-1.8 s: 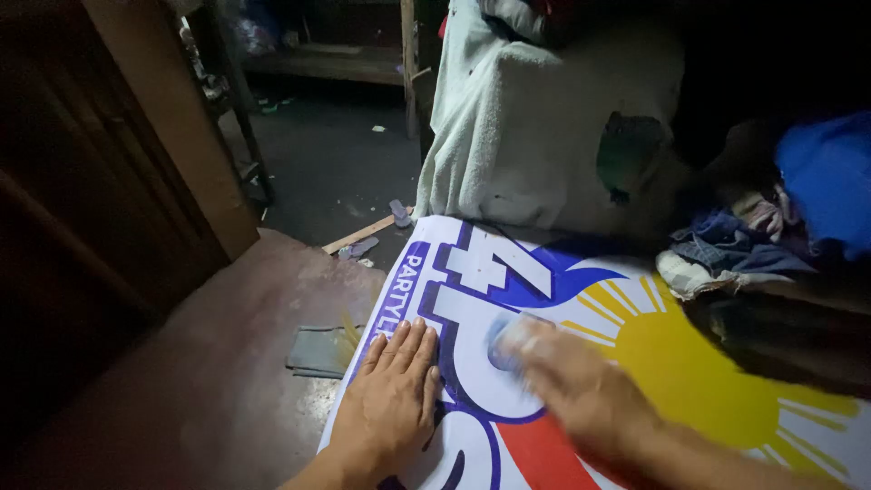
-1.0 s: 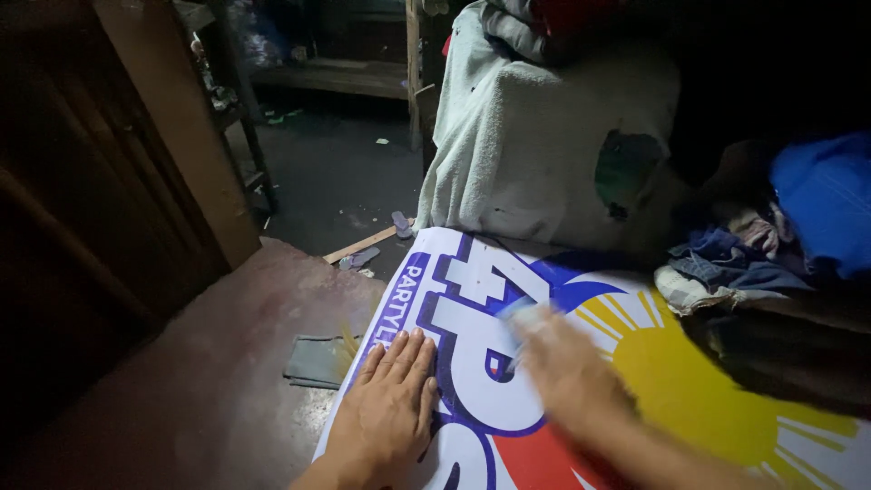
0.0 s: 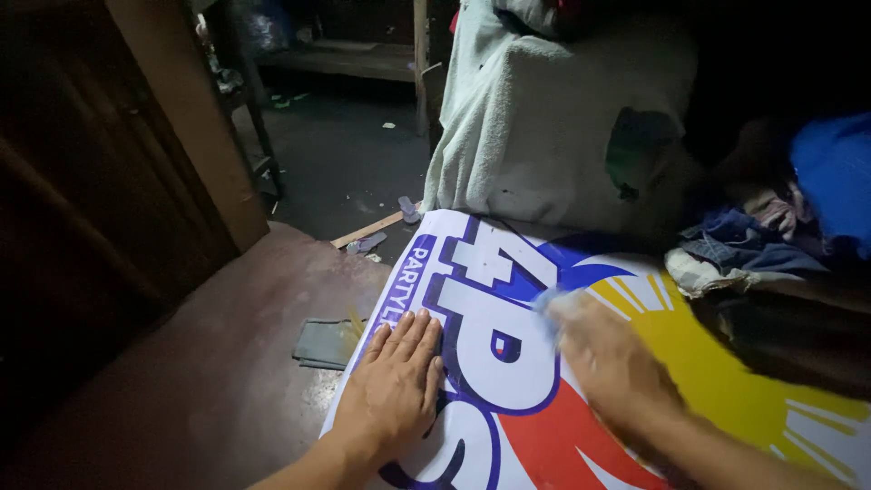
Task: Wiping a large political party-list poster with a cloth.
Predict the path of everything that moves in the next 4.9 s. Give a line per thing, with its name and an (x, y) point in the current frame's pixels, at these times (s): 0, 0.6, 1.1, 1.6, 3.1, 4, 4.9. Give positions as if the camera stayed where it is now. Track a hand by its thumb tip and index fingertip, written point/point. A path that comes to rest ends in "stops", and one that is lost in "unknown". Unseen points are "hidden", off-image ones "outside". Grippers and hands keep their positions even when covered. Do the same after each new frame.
small blue and white cloth: (557, 312) (547, 303) (511, 374) (479, 395) (589, 286) (467, 372) (439, 241)
right hand: (567, 338)/(554, 307) (546, 336)/(532, 307) (541, 421)/(508, 375) (504, 437)/(479, 390) (587, 309)/(582, 280) (482, 417)/(461, 376) (447, 263)/(431, 240)

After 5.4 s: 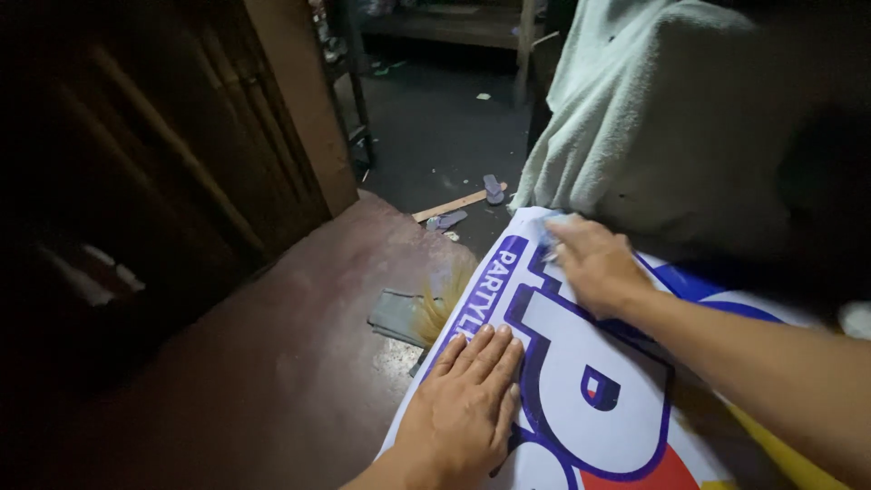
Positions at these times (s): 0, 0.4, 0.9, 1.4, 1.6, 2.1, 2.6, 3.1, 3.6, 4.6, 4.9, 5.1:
small blue and white cloth: (558, 235) (542, 288) (546, 303) (568, 328) (695, 297) (680, 325) (767, 423) outside outside outside outside outside
left hand: (512, 394)/(512, 343) (512, 394)/(510, 343) (512, 395)/(512, 345) (510, 396)/(509, 344) (513, 397)/(513, 344) (512, 398)/(511, 345) (516, 408)/(507, 342) (523, 416)/(510, 343) (525, 416)/(519, 345) (552, 429)/(512, 351) (545, 424)/(517, 351) (544, 425)/(511, 351)
right hand: (558, 248)/(553, 220) (564, 314)/(547, 284) (568, 333)/(548, 299) (586, 358)/(563, 315) (679, 318)/(681, 290) (696, 360)/(689, 321) (735, 457)/(724, 415) outside outside outside outside outside

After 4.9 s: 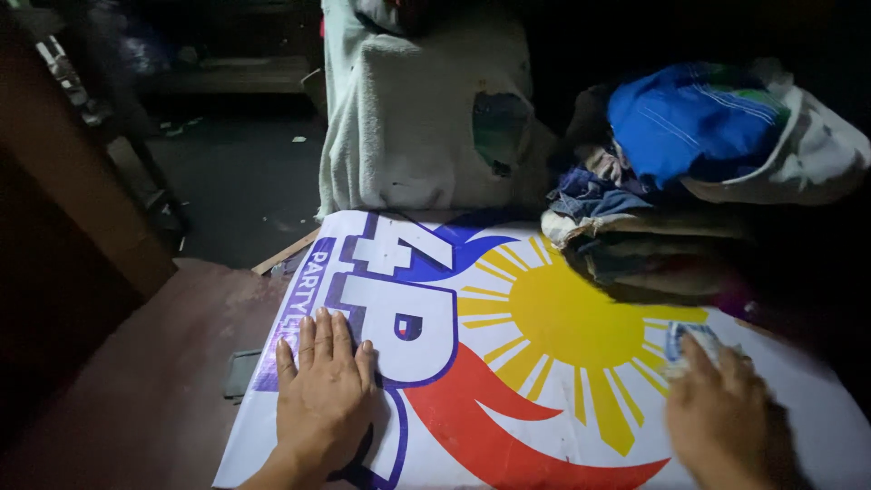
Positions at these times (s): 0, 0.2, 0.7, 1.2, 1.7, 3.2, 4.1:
small blue and white cloth: (691, 346) (533, 340) (554, 317) (577, 309) (595, 313) (438, 338) (577, 297)
left hand: (366, 354)/(335, 315) (366, 356)/(331, 317) (367, 351)/(333, 311) (368, 345)/(332, 317) (389, 356)/(373, 319) (389, 361)/(379, 321) (385, 352)/(369, 314)
right hand: (677, 375)/(684, 335) (544, 371)/(540, 331) (547, 350)/(549, 310) (566, 342)/(570, 302) (585, 340)/(591, 300) (443, 382)/(433, 332) (570, 323)/(571, 285)

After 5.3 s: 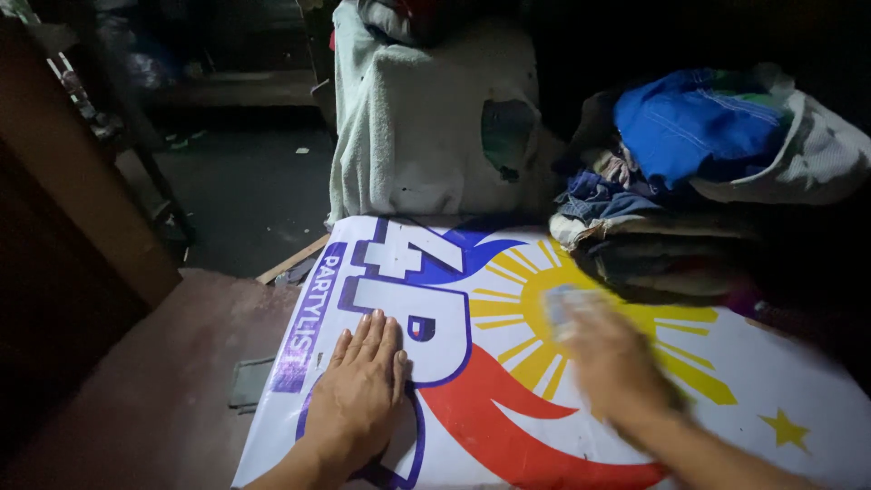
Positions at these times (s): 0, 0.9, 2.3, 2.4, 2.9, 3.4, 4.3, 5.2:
small blue and white cloth: (569, 309) (513, 307) (474, 335) (541, 317) (474, 339) (447, 348) (489, 319) (516, 299)
right hand: (573, 334)/(564, 307) (514, 337)/(512, 307) (475, 372)/(463, 332) (545, 343)/(538, 311) (482, 371)/(470, 327) (471, 382)/(458, 339) (493, 352)/(485, 313) (510, 327)/(504, 293)

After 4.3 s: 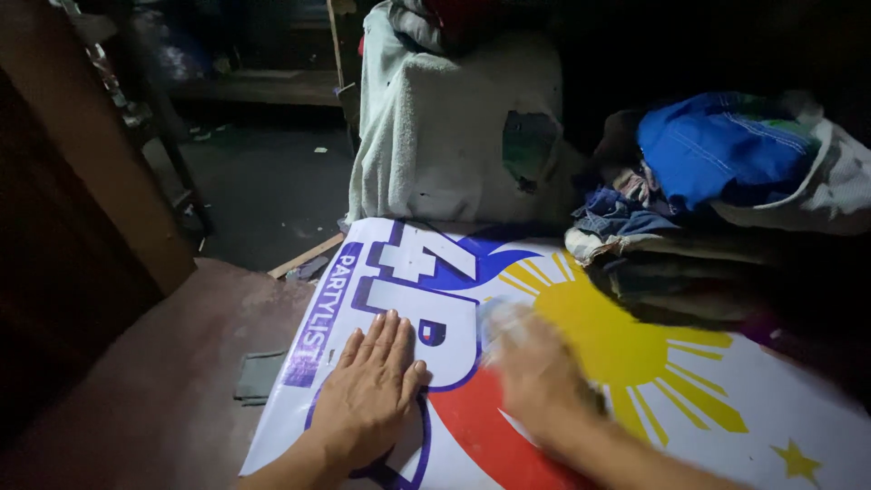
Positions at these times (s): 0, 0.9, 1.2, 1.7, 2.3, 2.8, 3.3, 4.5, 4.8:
small blue and white cloth: (499, 324) (526, 305) (479, 353) (512, 339) (524, 305) (525, 305) (526, 303) (446, 346) (495, 298)
right hand: (503, 357)/(495, 318) (519, 333)/(515, 299) (497, 382)/(477, 344) (530, 372)/(512, 333) (520, 335)/(515, 299) (521, 333)/(516, 296) (525, 334)/(521, 297) (469, 371)/(451, 334) (496, 327)/(487, 294)

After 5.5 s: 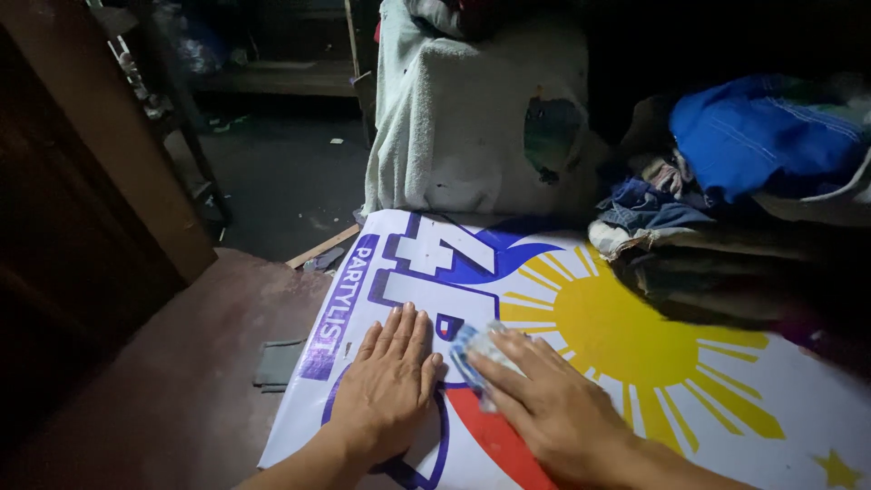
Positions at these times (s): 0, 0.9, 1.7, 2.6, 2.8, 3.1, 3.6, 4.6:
small blue and white cloth: (479, 354) (508, 326) (561, 309) (514, 359) (549, 299) (522, 354) (507, 364) (487, 368)
right hand: (504, 390)/(485, 346) (519, 363)/(507, 314) (557, 344)/(547, 306) (538, 399)/(512, 355) (550, 328)/(540, 290) (543, 391)/(518, 343) (529, 402)/(506, 358) (517, 405)/(494, 365)

